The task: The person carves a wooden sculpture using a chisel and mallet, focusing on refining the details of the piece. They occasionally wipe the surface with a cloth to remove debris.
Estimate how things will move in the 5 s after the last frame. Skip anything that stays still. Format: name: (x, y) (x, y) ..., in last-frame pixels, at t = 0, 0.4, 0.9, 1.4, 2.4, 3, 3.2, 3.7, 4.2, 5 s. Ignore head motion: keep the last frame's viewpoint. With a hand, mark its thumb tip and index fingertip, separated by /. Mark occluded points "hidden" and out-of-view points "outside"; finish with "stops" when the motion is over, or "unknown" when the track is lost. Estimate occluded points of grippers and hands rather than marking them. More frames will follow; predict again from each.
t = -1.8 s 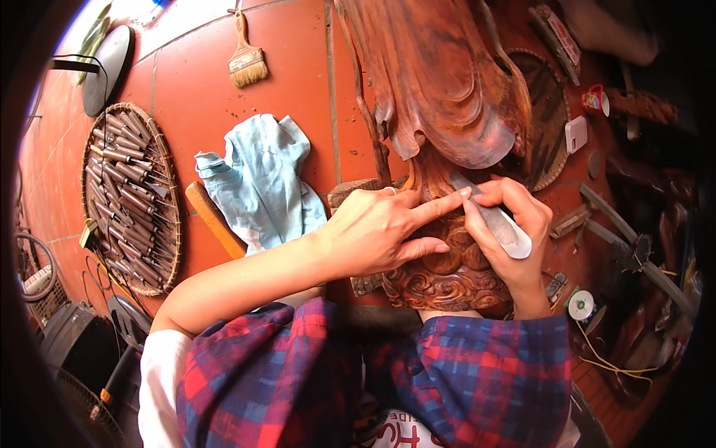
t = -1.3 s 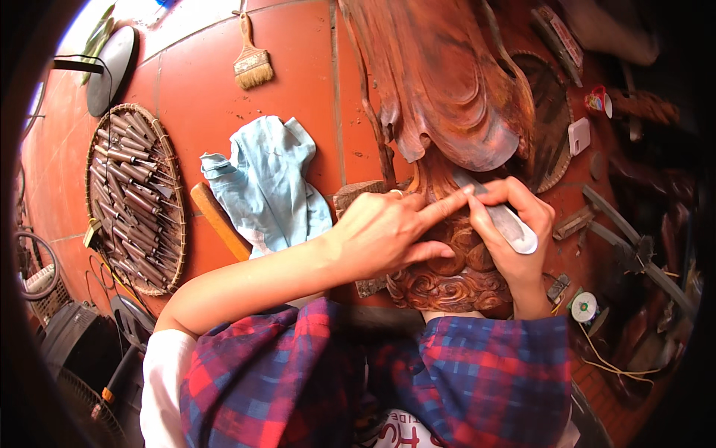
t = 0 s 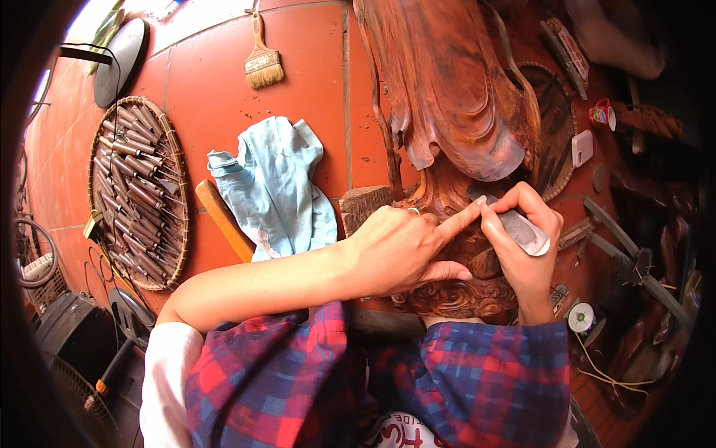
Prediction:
flat metal scraper blade: (510, 221) (496, 212) (508, 215) (510, 220) (539, 221) (526, 209) (534, 202) (537, 196) (537, 193) (524, 222)
left hand: (463, 279)/(465, 198) (461, 282)/(458, 191) (468, 281)/(464, 194) (463, 279)/(466, 199) (450, 284)/(474, 209) (324, 217)/(328, 211) (324, 215)/(329, 210) (324, 215)/(328, 210) (322, 214)/(326, 209) (319, 215)/(321, 210)
right hand: (485, 206)/(497, 214) (469, 196)/(484, 207) (481, 200)/(495, 207) (487, 205)/(499, 211) (514, 204)/(524, 210) (493, 191)/(497, 185) (492, 188)/(496, 181) (501, 180)/(498, 179) (497, 183)/(496, 181) (510, 197)/(516, 191)

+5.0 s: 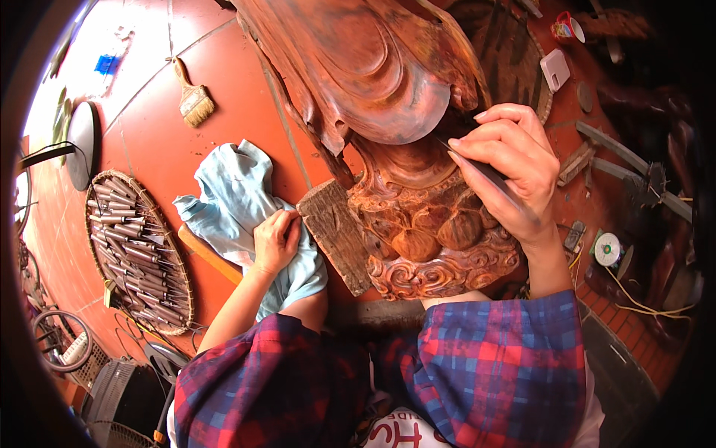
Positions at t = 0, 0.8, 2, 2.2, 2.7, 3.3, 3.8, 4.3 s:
flat metal scraper blade: (488, 175) (491, 172) (487, 177) (492, 163) (489, 158) (486, 182) stops

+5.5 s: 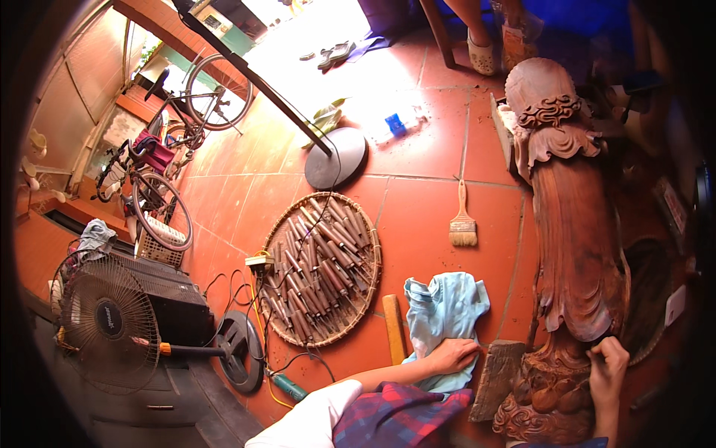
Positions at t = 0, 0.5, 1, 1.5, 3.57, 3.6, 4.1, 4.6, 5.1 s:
flat metal scraper blade: (597, 357) (596, 357) (602, 369) (601, 376) (592, 385) (593, 385) (593, 384) (589, 384) (608, 377)
left hand: (473, 356)/(478, 351) (474, 362)/(475, 354) (466, 368)/(467, 365) (467, 364)/(469, 361) stops

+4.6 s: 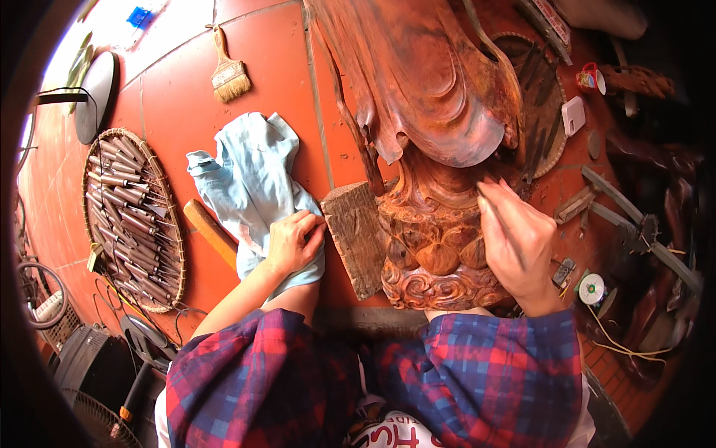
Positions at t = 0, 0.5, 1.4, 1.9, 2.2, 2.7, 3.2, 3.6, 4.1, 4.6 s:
flat metal scraper blade: (502, 227) (530, 214) (524, 184) (520, 189) (525, 191) (524, 204) (517, 209) (516, 213) (512, 210) (514, 207)
right hand: (486, 201)/(486, 189) (501, 198)/(499, 183) (491, 175)/(493, 164) (496, 182)/(499, 172) (494, 180)/(498, 171) (493, 187)/(498, 180) (490, 188)/(492, 178) (484, 189)/(488, 184) (484, 180)/(489, 181) (486, 181)/(491, 179)

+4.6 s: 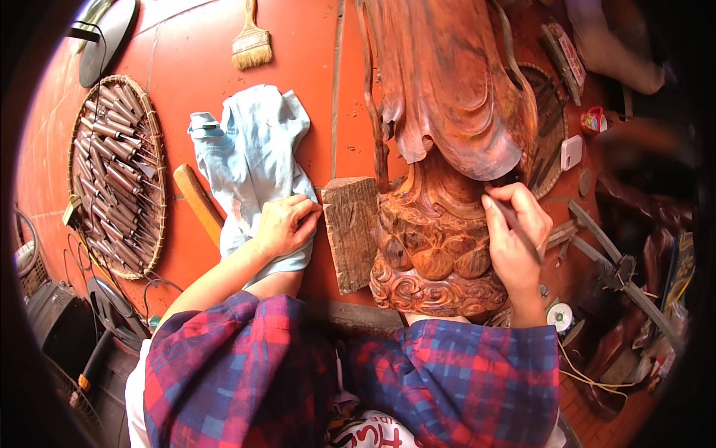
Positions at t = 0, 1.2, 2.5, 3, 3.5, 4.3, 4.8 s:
flat metal scraper blade: (512, 224) (520, 198) (528, 177) (516, 176) (517, 178) (487, 176) (506, 167)
right hand: (490, 196)/(495, 194) (486, 193)/(492, 198) (491, 189)/(489, 183) (488, 190)/(484, 185) (487, 191)/(484, 184) (471, 191)/(478, 202) (483, 182)/(482, 186)

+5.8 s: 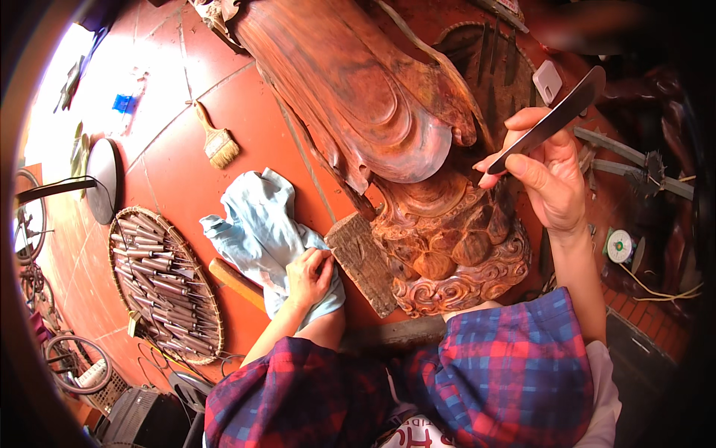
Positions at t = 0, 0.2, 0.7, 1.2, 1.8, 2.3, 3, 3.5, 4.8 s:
flat metal scraper blade: (545, 127) (532, 137) (476, 158) (477, 155) (487, 152) (484, 144) (479, 151) (482, 166) (501, 143)
right hand: (513, 163)/(510, 134) (504, 159)/(491, 158) (456, 180)/(452, 180) (458, 174)/(460, 170) (460, 169)/(460, 166) (460, 163)/(460, 159) (456, 167)/(458, 161) (460, 176)/(464, 171) (478, 154)/(479, 145)

